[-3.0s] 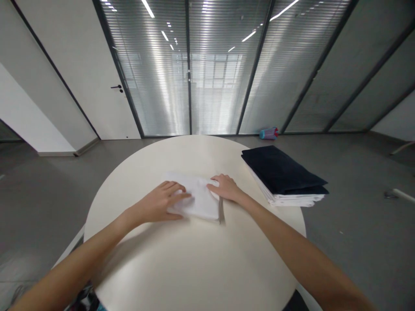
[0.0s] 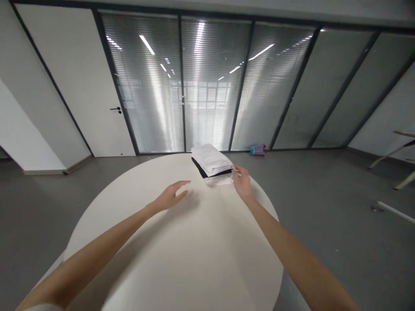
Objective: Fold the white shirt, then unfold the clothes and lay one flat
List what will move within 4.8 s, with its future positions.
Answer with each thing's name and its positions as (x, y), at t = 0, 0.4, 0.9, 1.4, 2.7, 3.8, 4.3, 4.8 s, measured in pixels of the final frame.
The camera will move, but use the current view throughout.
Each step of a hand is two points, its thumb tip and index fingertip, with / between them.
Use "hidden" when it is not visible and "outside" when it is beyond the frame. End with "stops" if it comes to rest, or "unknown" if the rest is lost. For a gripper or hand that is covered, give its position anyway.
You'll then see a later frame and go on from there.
white shirt: (211, 159) (211, 159) (211, 159) (211, 159) (211, 159) (191, 161) (123, 170) (118, 170)
navy shirt: (204, 174) (204, 174) (204, 174) (204, 174) (204, 174) (194, 176) (124, 189) (119, 180)
white shirt: (219, 179) (219, 179) (219, 179) (219, 179) (219, 179) (193, 181) (131, 194) (132, 193)
white shirt: (220, 183) (220, 183) (220, 183) (220, 183) (220, 183) (193, 185) (134, 198) (134, 198)
left hand: (189, 189)/(192, 182) (165, 236)/(175, 218) (167, 251)/(178, 223) unknown
right hand: (231, 169)/(230, 166) (188, 240)/(181, 213) (189, 251)/(181, 221) unknown

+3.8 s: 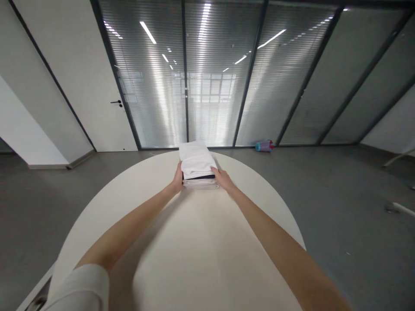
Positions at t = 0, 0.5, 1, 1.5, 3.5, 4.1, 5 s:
white shirt: (196, 159) (121, 169) (115, 170) (170, 172) (197, 253) (202, 257) (206, 267)
navy shirt: (200, 177) (122, 192) (115, 182) stops
white shirt: (199, 181) (129, 196) stops
white shirt: (199, 186) (131, 201) stops
left hand: (191, 164)/(192, 162) (106, 175)/(119, 175) (98, 177)/(109, 172) (75, 188)/(87, 177) (99, 303)/(123, 292) (186, 251)/(194, 231) (189, 222)/(189, 218)
right hand: (211, 166)/(211, 173) (140, 174)/(147, 180) (128, 169)/(134, 163) (193, 173)/(198, 167) (293, 203)/(296, 200) (242, 259)/(242, 261) (233, 236)/(230, 223)

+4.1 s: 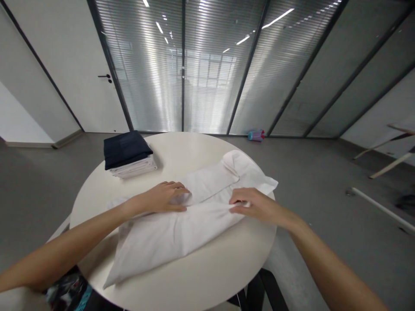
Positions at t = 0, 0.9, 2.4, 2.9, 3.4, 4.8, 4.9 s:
white shirt: (198, 210) (200, 219) (210, 164) (249, 171) hidden (190, 157) (190, 157)
navy shirt: (126, 149) (126, 149) (126, 149) (126, 149) (126, 149) (113, 137) (117, 136)
left hand: (184, 208)/(191, 195) (188, 187)/(187, 185) (187, 150)/(187, 137) (208, 146)/(209, 125) (168, 168)/(173, 163) (95, 146)/(88, 138) (97, 148)/(90, 140)
right hand: (229, 208)/(229, 210) (223, 199)/(221, 190) (249, 160)/(263, 132) unknown

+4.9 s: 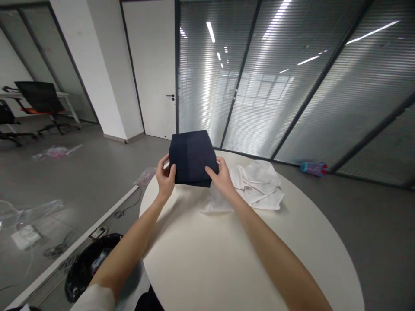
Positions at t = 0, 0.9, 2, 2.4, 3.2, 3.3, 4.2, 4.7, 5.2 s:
navy shirt: (193, 158) (250, 270) (258, 271) (238, 277) (231, 265) (232, 266) (231, 275) outside (241, 240)
left hand: (175, 164)/(170, 155) (225, 277)/(225, 277) (213, 242)/(222, 252) (135, 239)/(141, 240) (219, 268)/(221, 255) (220, 270)/(221, 263) (193, 239)/(189, 211) (262, 266)/(257, 216) (243, 208)/(240, 190)
right hand: (205, 167)/(211, 161) (246, 301)/(245, 275) (382, 294)/(370, 281) (339, 296)/(319, 284) (256, 230)/(251, 222) (257, 229)/(254, 223) (267, 257)/(259, 252) (304, 242)/(307, 233) (242, 231)/(254, 203)

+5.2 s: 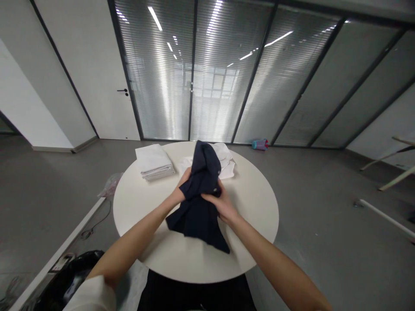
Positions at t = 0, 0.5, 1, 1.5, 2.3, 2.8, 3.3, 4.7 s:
white shirt: (224, 162) (224, 162) (191, 171) (190, 160) (194, 161) stops
navy shirt: (201, 197) (218, 155) (217, 157) (215, 151) stops
white shirt: (154, 160) (154, 160) (154, 160) (154, 160) (174, 164) (191, 168) (200, 203) (212, 209)
left hand: (201, 177)/(199, 166) (159, 170)/(161, 170) (166, 176)/(166, 176) (170, 179)/(171, 180) (172, 183)/(174, 185) (167, 171)/(176, 173) (196, 202)/(188, 190) (155, 204)/(160, 207)
right hand: (203, 192)/(211, 172) (212, 156)/(216, 144) (198, 178)/(203, 158) (198, 163)/(200, 151) unknown

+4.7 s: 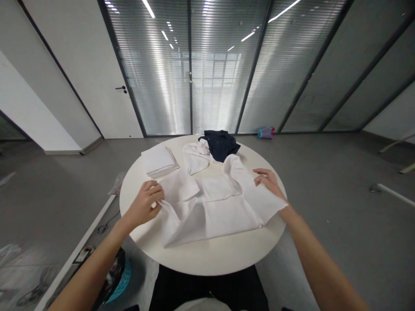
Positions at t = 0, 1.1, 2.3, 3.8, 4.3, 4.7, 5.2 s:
white shirt: (217, 203) (206, 209) (197, 223) (211, 169) (215, 135) (214, 145) (212, 146)
left hand: (159, 201)/(164, 204) (192, 214)/(192, 203) (179, 288)/(190, 284) (197, 177)/(197, 164) (175, 178)/(176, 179) (173, 180)/(175, 180) (167, 177)/(170, 179)
right hand: (257, 185)/(255, 187) (215, 182)/(209, 175) (208, 191)/(207, 190) (220, 162)/(222, 153) (212, 138)/(218, 123) (201, 151)/(206, 135) (164, 163)/(170, 161)

